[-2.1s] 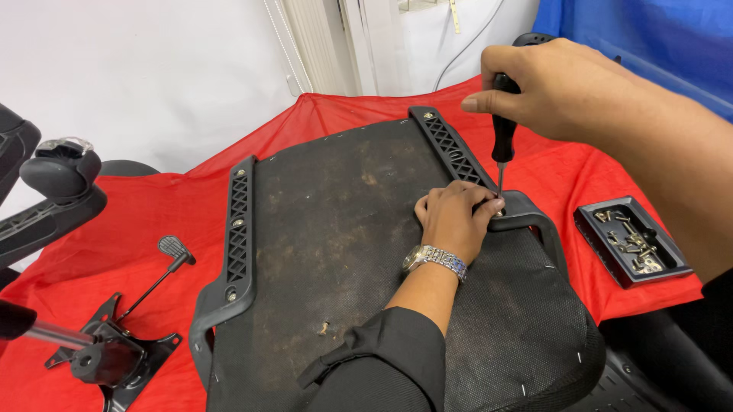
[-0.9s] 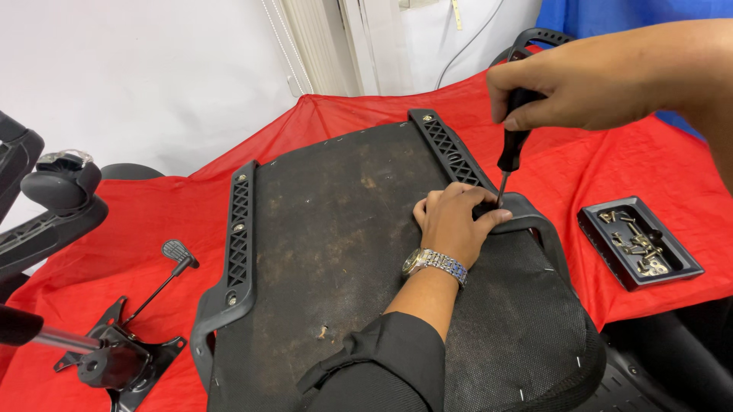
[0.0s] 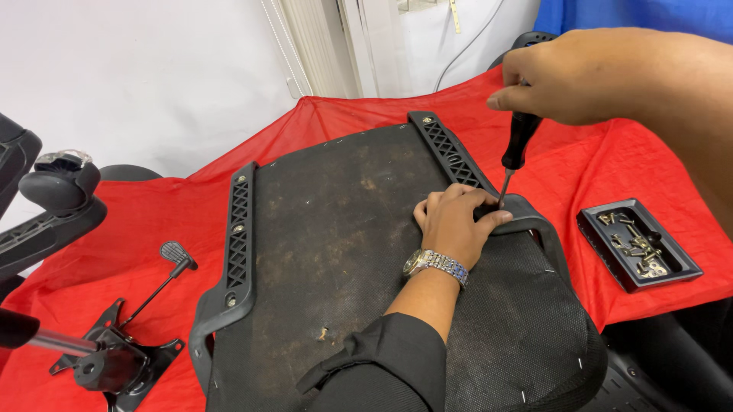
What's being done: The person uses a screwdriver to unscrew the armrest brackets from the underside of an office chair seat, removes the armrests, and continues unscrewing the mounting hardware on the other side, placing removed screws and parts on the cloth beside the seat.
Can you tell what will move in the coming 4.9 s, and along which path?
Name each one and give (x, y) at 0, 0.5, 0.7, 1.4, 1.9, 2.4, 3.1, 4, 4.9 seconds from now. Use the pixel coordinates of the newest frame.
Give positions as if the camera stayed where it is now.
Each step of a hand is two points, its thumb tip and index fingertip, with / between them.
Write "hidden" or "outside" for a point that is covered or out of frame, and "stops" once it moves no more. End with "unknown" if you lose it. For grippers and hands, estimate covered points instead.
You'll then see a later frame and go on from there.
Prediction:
black-handled screwdriver: (517, 147) (519, 143) (519, 142) (496, 136) (497, 142) (501, 143) (491, 148) (498, 138) (496, 145)
left hand: (511, 217)/(495, 208) (509, 228)/(499, 210) (472, 197)/(495, 193) (533, 197)/(488, 201) (532, 196)/(484, 199) (532, 199)/(471, 203) (539, 189)/(508, 177) (529, 197)/(505, 197) (531, 193)/(484, 200)
right hand: (500, 106)/(525, 95) (507, 109)/(536, 82) (502, 108)/(512, 89) (473, 109)/(479, 88) (483, 130)/(475, 106) (501, 124)/(484, 87) (497, 121)/(449, 55) (468, 93)/(490, 66) (500, 123)/(482, 94)

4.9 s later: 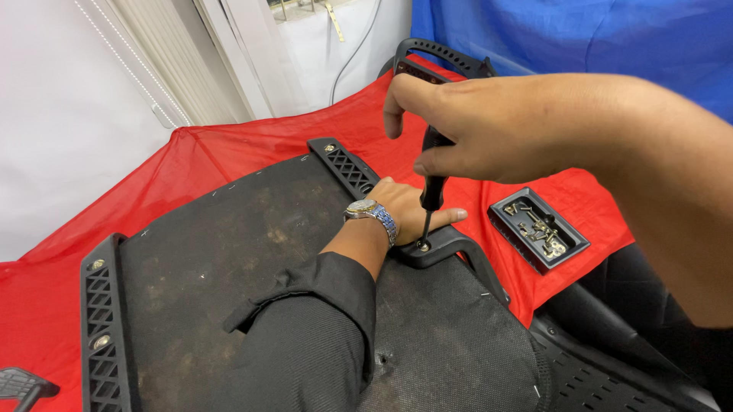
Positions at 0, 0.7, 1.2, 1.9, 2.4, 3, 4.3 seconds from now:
black-handled screwdriver: (433, 188) (434, 187) (435, 186) (431, 184) (437, 182) (434, 182) (416, 183)
right hand: (435, 167)/(409, 132) (431, 173)/(396, 131) (429, 160)/(414, 137) (413, 156)/(369, 124) (420, 155)/(405, 134) (415, 150)/(418, 136) (388, 170)/(339, 121)

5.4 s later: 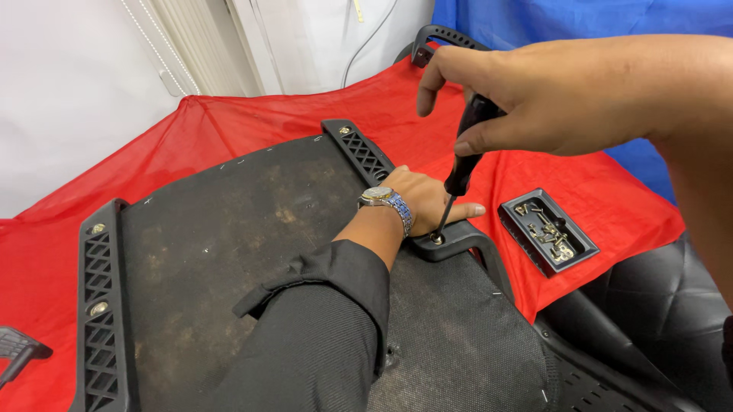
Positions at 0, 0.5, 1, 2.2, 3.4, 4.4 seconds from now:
left hand: (484, 212)/(428, 223) (483, 211)/(430, 222) (482, 209)/(422, 225) (483, 212)/(425, 222) (490, 234)/(445, 203) (490, 234)/(443, 210)
right hand: (468, 144)/(442, 107) (441, 126)/(470, 119) (443, 118)/(489, 107) (460, 115)/(471, 96) (443, 125)/(458, 102) (448, 141)/(467, 113)

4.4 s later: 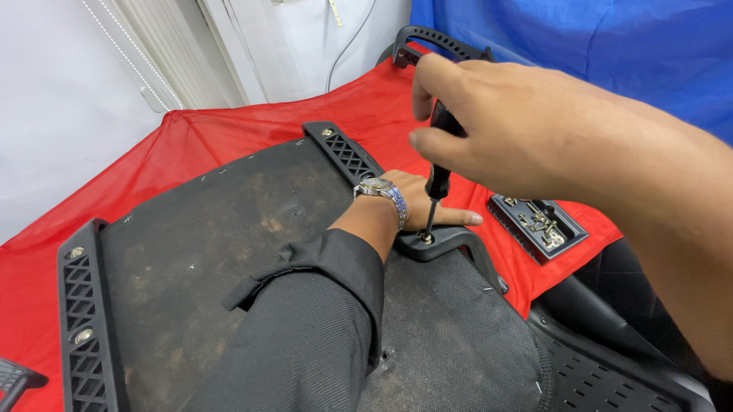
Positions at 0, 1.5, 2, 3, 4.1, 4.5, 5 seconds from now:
left hand: (478, 227)/(433, 208) (479, 227)/(437, 207) (479, 226)/(437, 205) (478, 227)/(444, 206) (484, 225)/(449, 196) (480, 226)/(443, 213) (477, 226)/(442, 208)
right hand: (427, 139)/(444, 111) (445, 149)/(440, 114) (441, 154)/(443, 123) (438, 131)/(447, 111) (442, 166)/(449, 113) (436, 176)/(436, 142) (434, 152)/(438, 123)

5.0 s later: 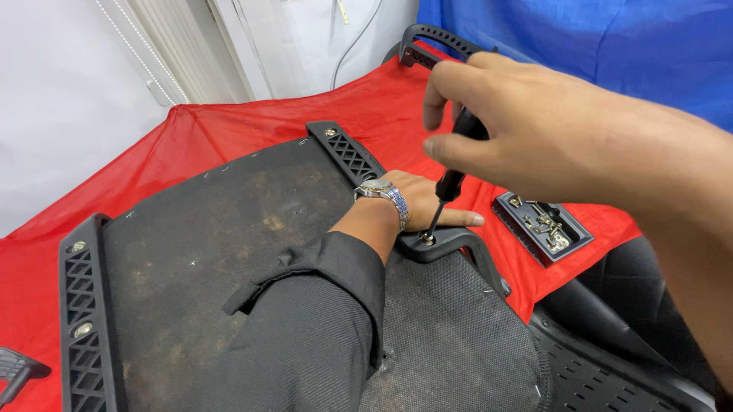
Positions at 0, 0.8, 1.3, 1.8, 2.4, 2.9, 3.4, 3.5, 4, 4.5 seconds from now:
black-handled screwdriver: (451, 180) (466, 170) (467, 174) (457, 173) (472, 174) (476, 180) (472, 174) (478, 182) (475, 174) (479, 173)
left hand: (483, 225)/(446, 206) (482, 219)/(435, 207) (483, 219)/(429, 201) (484, 222)/(427, 214) (485, 223)/(426, 210) (485, 224)/(439, 194) (482, 223)/(433, 193) (486, 223)/(431, 189) (489, 224)/(431, 196) (488, 222)/(430, 212)
right hand: (441, 150)/(445, 120) (465, 136)/(436, 103) (466, 142)/(450, 106) (475, 148)/(446, 97) (444, 137)/(472, 89) (480, 155)/(455, 109) (506, 163)/(458, 117) (457, 173)/(458, 113) (466, 123)/(478, 100) (445, 116)/(468, 90)

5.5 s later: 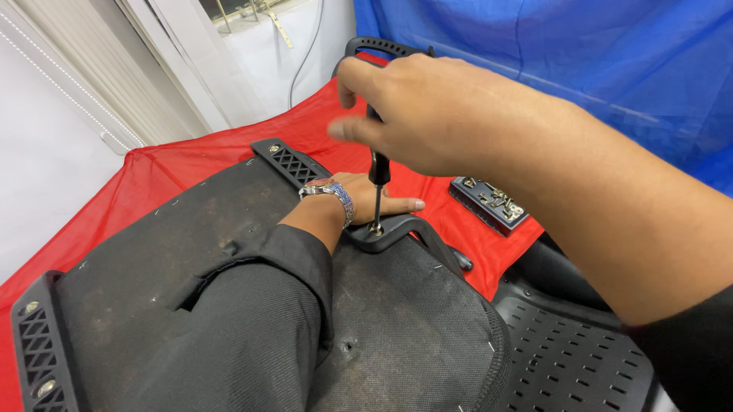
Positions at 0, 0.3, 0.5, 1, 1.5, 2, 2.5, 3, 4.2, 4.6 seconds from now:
left hand: (425, 209)/(381, 203) (423, 210)/(381, 199) (423, 210)/(373, 210) (424, 211)/(376, 199) (421, 209)/(378, 206) (422, 208)/(372, 214) (422, 208)/(375, 206) (419, 208)/(367, 220) (420, 207)/(371, 213) (422, 209)/(378, 206)
right hand: (345, 131)/(360, 98) (381, 152)/(343, 125) (353, 121)/(384, 104) (349, 138)/(307, 108) (374, 142)/(346, 96) (353, 129)/(340, 90) (372, 150)/(346, 111) (375, 137)/(373, 106) (362, 119)/(377, 83) (380, 143)/(350, 107)

